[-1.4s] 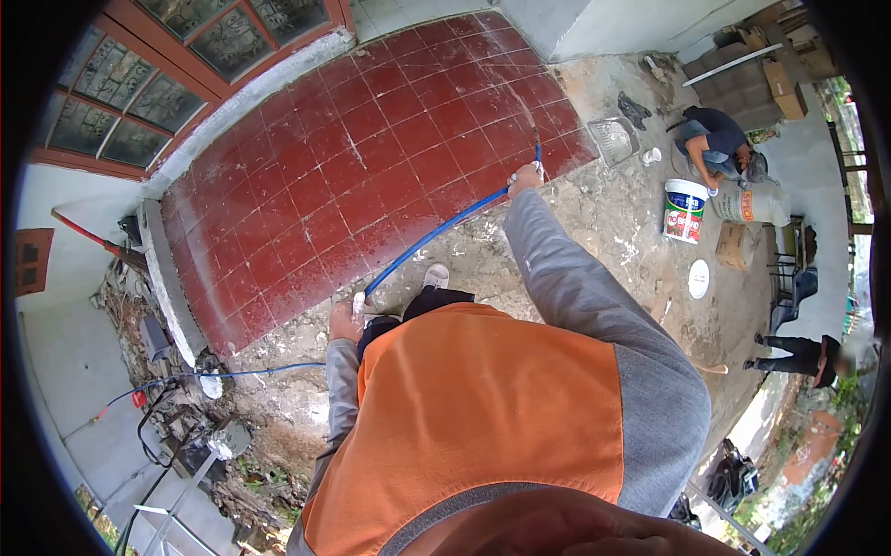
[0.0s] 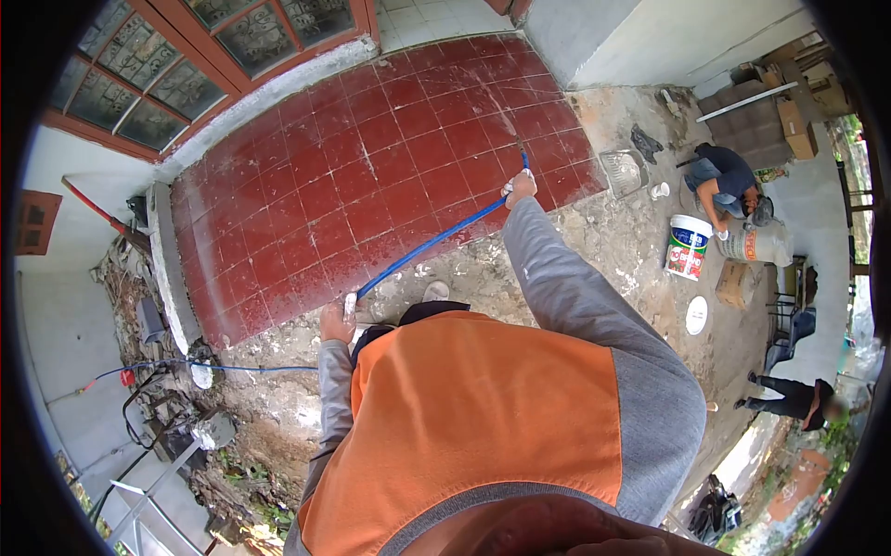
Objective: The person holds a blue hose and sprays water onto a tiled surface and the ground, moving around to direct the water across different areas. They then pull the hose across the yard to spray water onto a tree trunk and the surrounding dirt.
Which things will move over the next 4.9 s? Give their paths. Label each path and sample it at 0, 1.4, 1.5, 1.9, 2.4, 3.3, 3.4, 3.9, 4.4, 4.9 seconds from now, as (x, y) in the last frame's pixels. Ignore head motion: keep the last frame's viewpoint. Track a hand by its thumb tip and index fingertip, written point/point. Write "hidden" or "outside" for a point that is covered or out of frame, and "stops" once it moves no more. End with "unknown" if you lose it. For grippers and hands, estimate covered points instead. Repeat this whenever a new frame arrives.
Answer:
blue hose: (429, 245) (323, 292) (311, 295) (296, 324) (309, 341) (401, 345) (432, 342) (480, 329) (496, 326) (495, 326)
left hand: (351, 304)/(351, 302) (261, 350)/(268, 352) (254, 353)/(262, 355) (239, 372)/(244, 372) (236, 367)/(244, 370) (313, 362)/(315, 362) (340, 360)/(342, 359) (401, 356)/(398, 345) (417, 357)/(414, 344) (418, 361)/(417, 350)
right hand: (524, 170)/(519, 171) (401, 190)/(395, 195) (384, 190)/(379, 193) (353, 225)/(350, 227) (390, 259)/(396, 260) (512, 287)/(516, 294) (543, 284)/(544, 293) (589, 290)/(587, 296) (600, 295)/(598, 298) (599, 288)/(597, 290)

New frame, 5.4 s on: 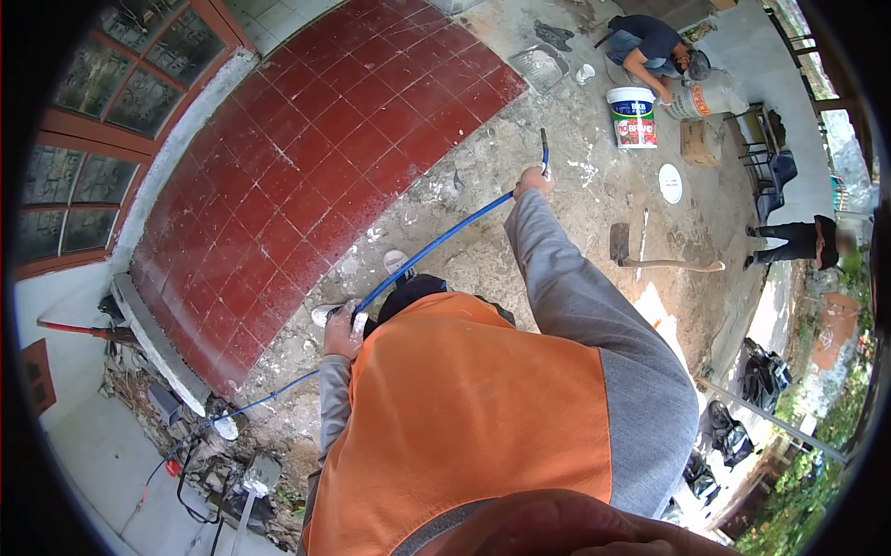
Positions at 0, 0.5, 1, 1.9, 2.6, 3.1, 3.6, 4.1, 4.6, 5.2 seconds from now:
blue hose: (432, 246) (424, 230) (429, 237) (401, 304) (351, 359) (329, 396) (326, 405) (303, 417) (275, 414) (248, 386)
left hand: (363, 314)/(358, 303) (356, 309)/(349, 298) (355, 304)/(350, 295) (307, 341)/(315, 340) (297, 435)/(308, 429) (293, 470)/(302, 462) (303, 474)/(310, 468) (301, 484)/(309, 477) (285, 478)/(293, 471) (266, 451)/(273, 447)
right hand: (536, 167)/(533, 175) (521, 138)/(512, 142) (528, 162)/(523, 167) (424, 209)/(432, 209) (324, 250)/(327, 250) (292, 291)/(297, 295) (275, 306)/(279, 308) (245, 319)/(246, 315) (215, 317)/(214, 314) (205, 276)/(204, 277)

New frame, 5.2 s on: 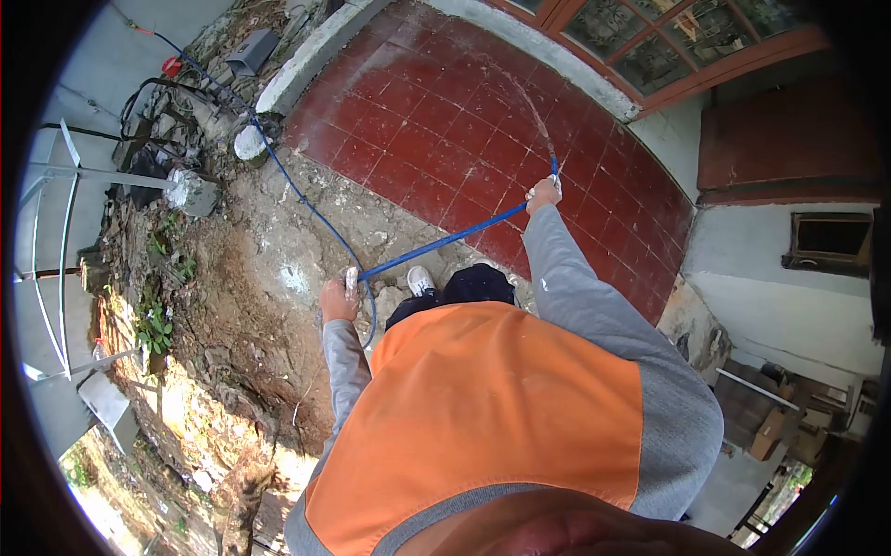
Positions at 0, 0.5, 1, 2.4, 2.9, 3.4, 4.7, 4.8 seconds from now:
blue hose: (444, 240) (499, 215) (513, 175) (415, 83) (403, 119) (381, 155) (511, 242) (510, 249)
left hand: (353, 273)/(351, 275) (416, 238)/(405, 246) (430, 214)/(424, 220) (347, 130)/(347, 144) (324, 153)/(322, 166) (297, 189)/(304, 201) (461, 171)/(452, 174) (473, 175)/(463, 178)
right hand: (553, 176)/(548, 173) (594, 170)/(590, 167) (581, 115)/(577, 113) (480, 17)/(475, 19) (462, 51)/(457, 54) (425, 76)/(422, 81) (590, 277)/(583, 278) (583, 280)/(575, 282)

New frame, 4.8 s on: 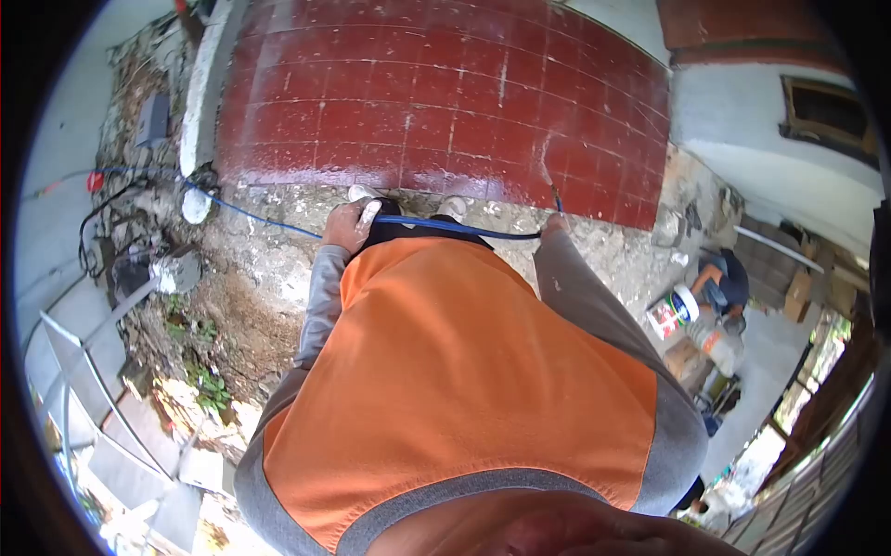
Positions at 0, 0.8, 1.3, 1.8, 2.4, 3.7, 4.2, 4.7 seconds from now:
blue hose: (457, 228) (366, 297) (327, 353) (282, 406) (333, 383) (425, 395) (423, 383) (419, 381)
left hand: (374, 208)/(370, 205) (318, 371)/(322, 367) (365, 413)/(367, 406) (368, 415)/(365, 410) (417, 384)/(411, 378) (497, 364)/(491, 354) (497, 356)/(493, 356) (495, 347)/(493, 346)
right hand: (553, 211)/(546, 215) (313, 188)/(310, 186) (217, 342)/(215, 340) (212, 438)/(212, 438) (284, 436)/(285, 434) (383, 457)/(385, 456) (376, 445)/(377, 441) (371, 446)/(372, 444)

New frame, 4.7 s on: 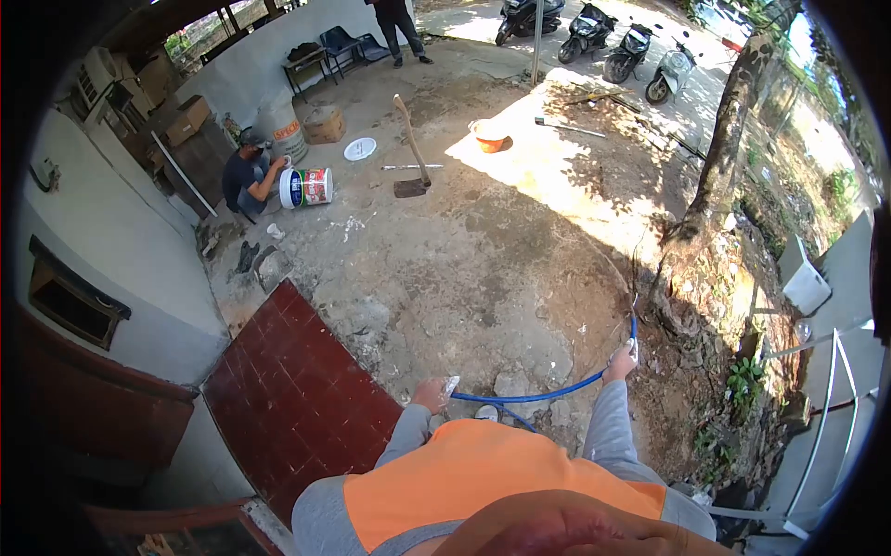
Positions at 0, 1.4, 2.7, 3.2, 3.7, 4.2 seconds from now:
blue hose: (533, 398) (550, 414) (437, 387) (404, 361) (440, 361) (458, 345)
left hand: (448, 392)/(450, 389) (468, 400)/(467, 396) (375, 345)/(377, 359) (352, 315)/(356, 328) (376, 322)/(380, 329) (388, 316)/(393, 320)
right hand: (630, 342)/(628, 340) (653, 378)/(652, 374) (528, 393)/(529, 396) (496, 372)/(499, 377) (567, 379)/(569, 376) (588, 360)/(593, 357)

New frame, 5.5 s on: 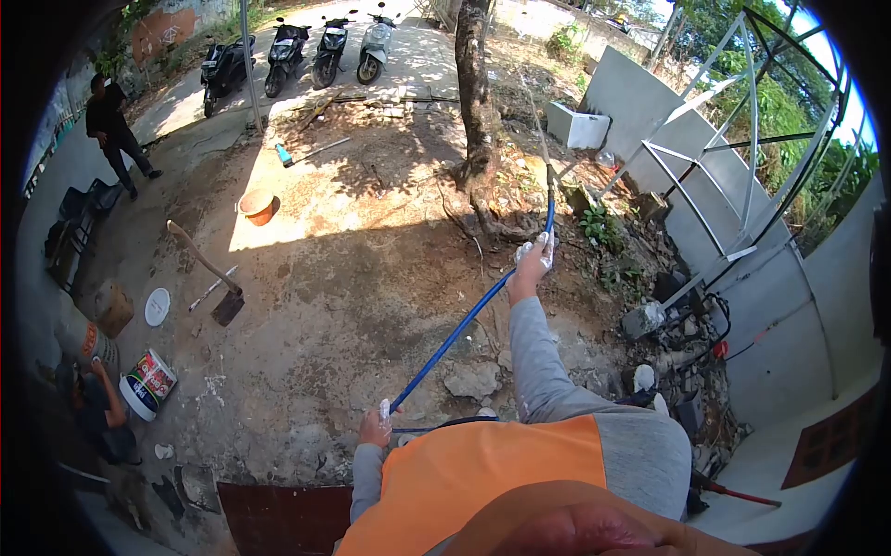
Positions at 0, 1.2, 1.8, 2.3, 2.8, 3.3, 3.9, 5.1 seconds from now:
blue hose: (451, 338) (466, 387) (500, 397) (522, 377) (453, 371) (368, 389) (361, 321) (311, 286)
left hand: (388, 412)/(397, 411) (391, 416)/(395, 418) (432, 406)/(434, 408) (459, 412)/(454, 407) (400, 429)/(393, 417) (317, 433)/(323, 436) (307, 396)/(310, 397) (289, 280)/(292, 278)
right hand: (544, 235)/(548, 226) (565, 330)/(563, 328) (569, 360)/(566, 357) (573, 306)/(569, 308) (528, 283)/(524, 283) (452, 287)/(451, 284) (423, 243)/(424, 237) (353, 225)/(363, 218)

